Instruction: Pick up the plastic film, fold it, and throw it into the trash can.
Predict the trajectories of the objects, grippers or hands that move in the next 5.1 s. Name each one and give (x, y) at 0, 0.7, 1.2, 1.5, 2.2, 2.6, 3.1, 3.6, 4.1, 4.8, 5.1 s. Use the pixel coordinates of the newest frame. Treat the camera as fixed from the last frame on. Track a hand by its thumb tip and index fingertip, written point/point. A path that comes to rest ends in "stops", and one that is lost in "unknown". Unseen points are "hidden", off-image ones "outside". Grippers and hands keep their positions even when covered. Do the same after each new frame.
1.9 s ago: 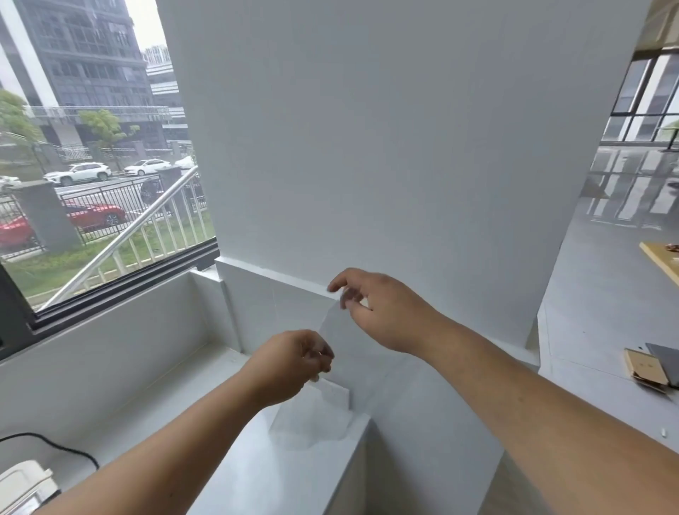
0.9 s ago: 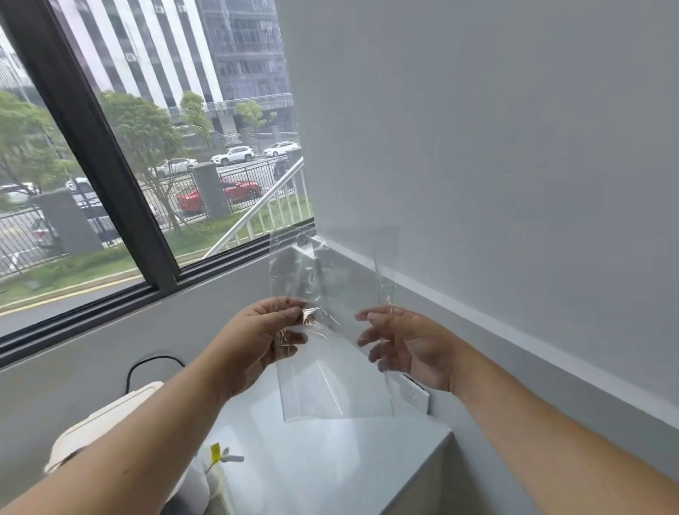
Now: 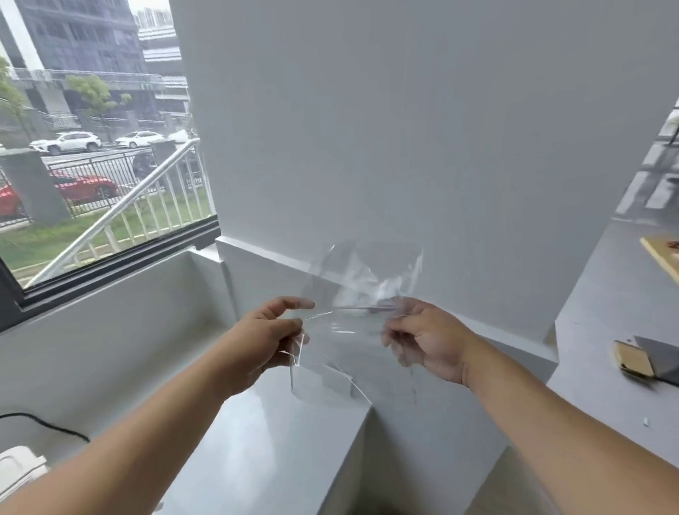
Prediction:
clear plastic film: (355, 316) (396, 394) (418, 461) (412, 488) (409, 490) (392, 508) outside outside outside outside outside
left hand: (298, 327)/(312, 313) (350, 350)/(369, 335) (395, 404)/(419, 416) (399, 474)/(405, 419) (370, 511)/(356, 448) (346, 506)/(337, 453) (339, 498)/(335, 453) stops
right hand: (388, 325)/(374, 315) (474, 431)/(424, 399) (432, 508)/(411, 451) outside/(421, 495) outside/(417, 490) outside/(400, 511) outside outside outside outside outside

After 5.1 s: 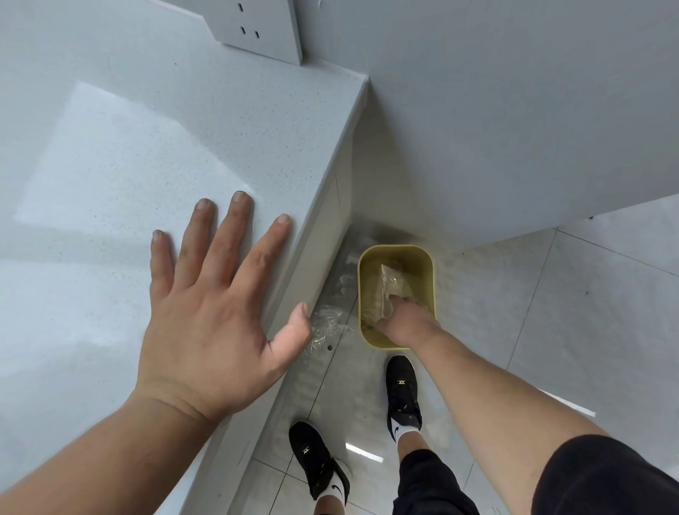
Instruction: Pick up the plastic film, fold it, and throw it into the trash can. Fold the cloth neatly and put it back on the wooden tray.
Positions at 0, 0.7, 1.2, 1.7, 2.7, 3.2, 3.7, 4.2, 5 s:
clear plastic film: (390, 290) (392, 314) (392, 314) (392, 314) hidden hidden hidden hidden hidden
left hand: (301, 306)/(275, 220) (308, 308)/(277, 221) (341, 308)/(266, 126) unknown
right hand: (376, 317)/(391, 299) (407, 342)/(416, 293) (445, 314)/(463, 185) unknown

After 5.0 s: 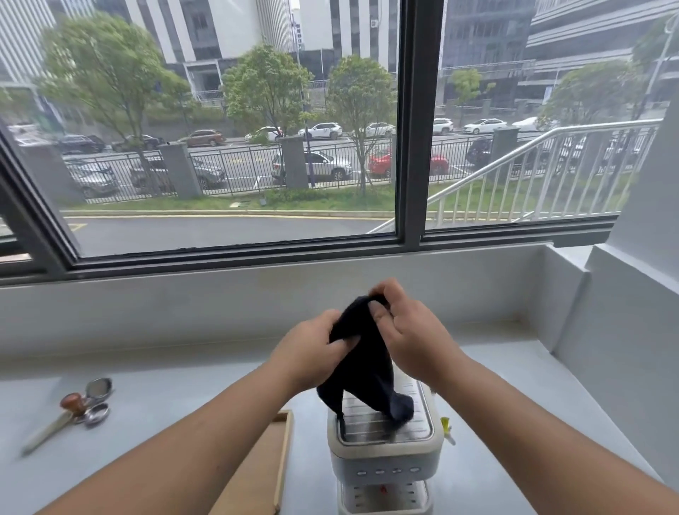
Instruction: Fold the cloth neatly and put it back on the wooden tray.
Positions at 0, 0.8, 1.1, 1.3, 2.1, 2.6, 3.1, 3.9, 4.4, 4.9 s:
dark navy cloth: (365, 361) (296, 351) (268, 345) (248, 367) (182, 331) (187, 329) (208, 318) (188, 317) (203, 320) (200, 319)
left hand: (358, 335)/(355, 327) (287, 295)/(296, 285) (255, 294)/(264, 287) (224, 323)/(243, 302) (141, 292)/(137, 292) (142, 295)/(134, 303) (135, 286)/(151, 340) (128, 287)/(126, 287) (132, 293)/(126, 293) (131, 306)/(126, 309)
right hand: (373, 304)/(372, 303) (309, 320)/(312, 344) (268, 325)/(269, 352) (232, 343)/(252, 311) (161, 314)/(157, 315) (156, 322)/(162, 321) (181, 279)/(177, 297) (199, 292)/(188, 296) (236, 294)/(241, 285) (236, 278)/(230, 280)

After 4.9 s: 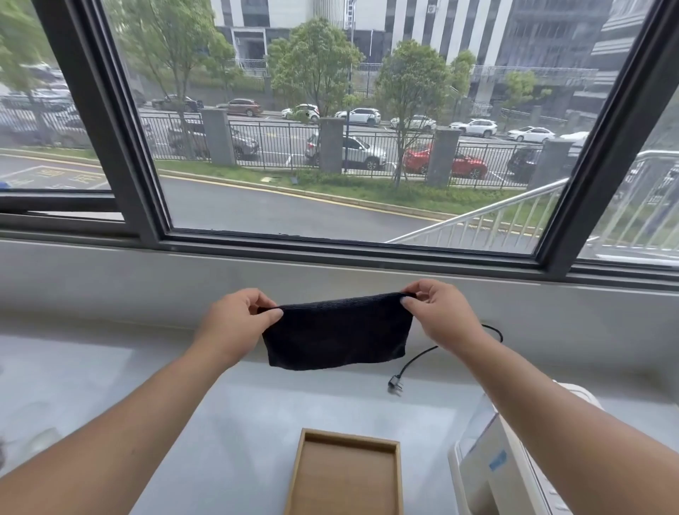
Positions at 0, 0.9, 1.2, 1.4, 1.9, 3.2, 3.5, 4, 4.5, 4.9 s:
dark navy cloth: (336, 331) (355, 378) (333, 366) (341, 353) (330, 348) (347, 349) (352, 362) (354, 412) (347, 465) (346, 497)
left hand: (277, 310)/(274, 314) (356, 351)/(361, 337) (350, 317)/(356, 317) (334, 288)/(355, 294) (322, 291)/(341, 304) (316, 320)/(315, 322) (321, 316)/(325, 323) (332, 403)/(329, 370) (319, 456)/(317, 417) (316, 488)/(314, 444)
right hand: (404, 297)/(400, 298) (334, 289)/(325, 290) (374, 266)/(374, 271) (392, 289)/(358, 335) (362, 318)/(341, 308) (376, 324)/(378, 326) (385, 323)/(375, 332) (374, 398)/(364, 385) (375, 466)/(365, 452) (379, 496)/(364, 483)

